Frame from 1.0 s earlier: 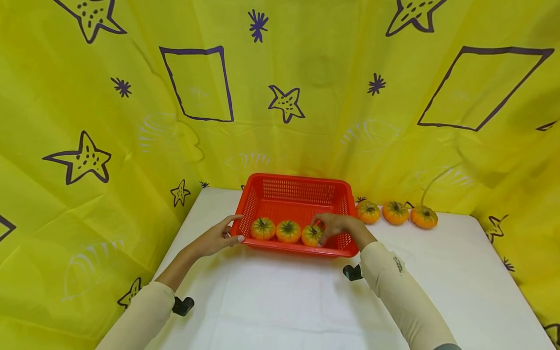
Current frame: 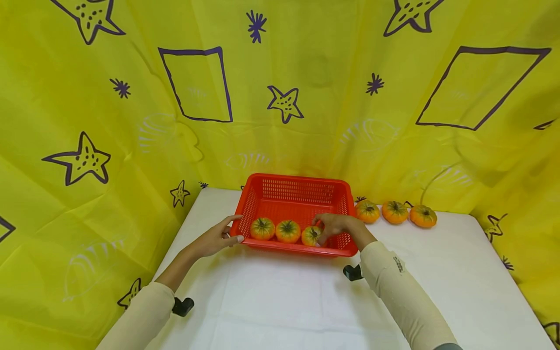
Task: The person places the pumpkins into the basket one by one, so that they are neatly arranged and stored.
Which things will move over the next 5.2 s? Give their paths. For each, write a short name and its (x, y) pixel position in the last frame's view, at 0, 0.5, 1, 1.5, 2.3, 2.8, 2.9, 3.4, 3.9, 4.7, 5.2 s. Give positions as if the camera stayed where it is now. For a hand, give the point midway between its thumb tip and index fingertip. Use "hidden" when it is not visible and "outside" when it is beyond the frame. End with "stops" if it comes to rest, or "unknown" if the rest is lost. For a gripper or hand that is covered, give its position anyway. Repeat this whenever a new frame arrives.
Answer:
right hand: (319, 238) (319, 238) (316, 229) (326, 213) (373, 204) (410, 207) (416, 206) (432, 207) (431, 217) (431, 220) (427, 220)

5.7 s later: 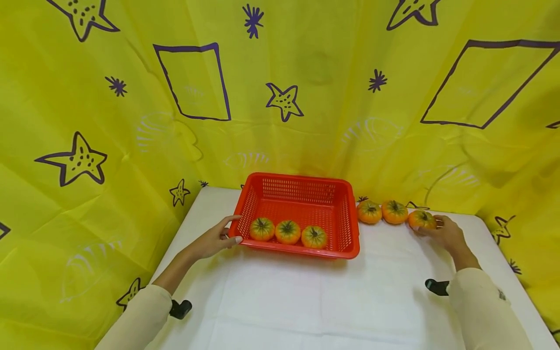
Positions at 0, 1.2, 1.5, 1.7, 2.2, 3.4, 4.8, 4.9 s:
small orange pumpkin: (422, 221) (404, 203) (391, 201) (383, 199) (360, 199) (302, 194) (280, 194) (279, 194)
right hand: (434, 223) (414, 205) (403, 200) (396, 199) (370, 199) (310, 193) (286, 193) (286, 193)

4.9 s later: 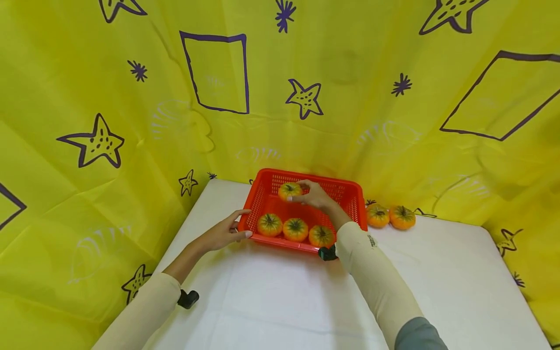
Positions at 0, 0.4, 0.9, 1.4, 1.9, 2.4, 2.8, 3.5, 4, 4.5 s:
small orange pumpkin: (291, 192) (284, 192) (280, 193) (279, 191) (278, 198) (280, 201) stops
right hand: (296, 191) (291, 191) (288, 191) (287, 190) (288, 196) (289, 200) (290, 201) (299, 183) (335, 167) (386, 182)

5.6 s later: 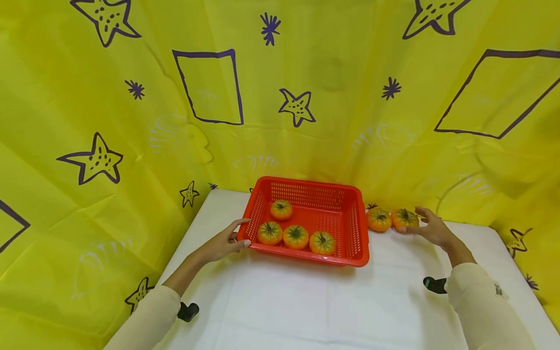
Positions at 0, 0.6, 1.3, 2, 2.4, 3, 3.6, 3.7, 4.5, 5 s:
small orange pumpkin: (404, 221) (405, 219) (409, 221) (408, 202) (389, 194) (353, 190) (327, 193) (325, 194) (309, 201) (310, 205)
right hand: (414, 218) (413, 222) (418, 222) (416, 202) (398, 194) (361, 190) (335, 191) (332, 191) (314, 198) (316, 203)

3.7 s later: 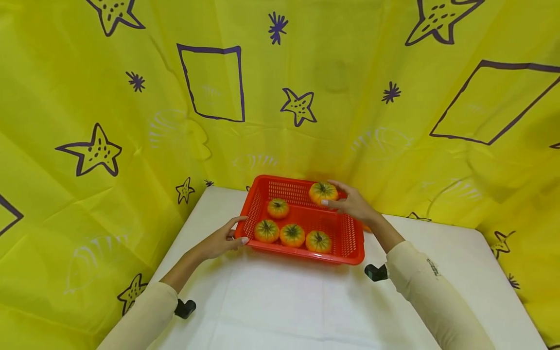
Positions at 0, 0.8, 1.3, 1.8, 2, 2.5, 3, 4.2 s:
small orange pumpkin: (323, 193) (307, 200) (307, 205) (303, 209) stops
right hand: (330, 191) (312, 197) (313, 203) (311, 208) (312, 209) (310, 206) (310, 206) (311, 213)

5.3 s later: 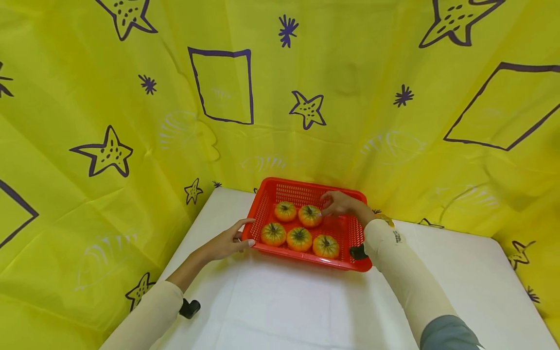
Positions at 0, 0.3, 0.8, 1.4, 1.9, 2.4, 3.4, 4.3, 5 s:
small orange pumpkin: (384, 221) (384, 221) (384, 221) (384, 221) (384, 221) (384, 225) (393, 224) (398, 211) (375, 205)
right hand: (324, 208) (333, 197) (379, 187) (399, 214) (393, 225) (387, 229) (399, 226) (405, 214) (380, 206)

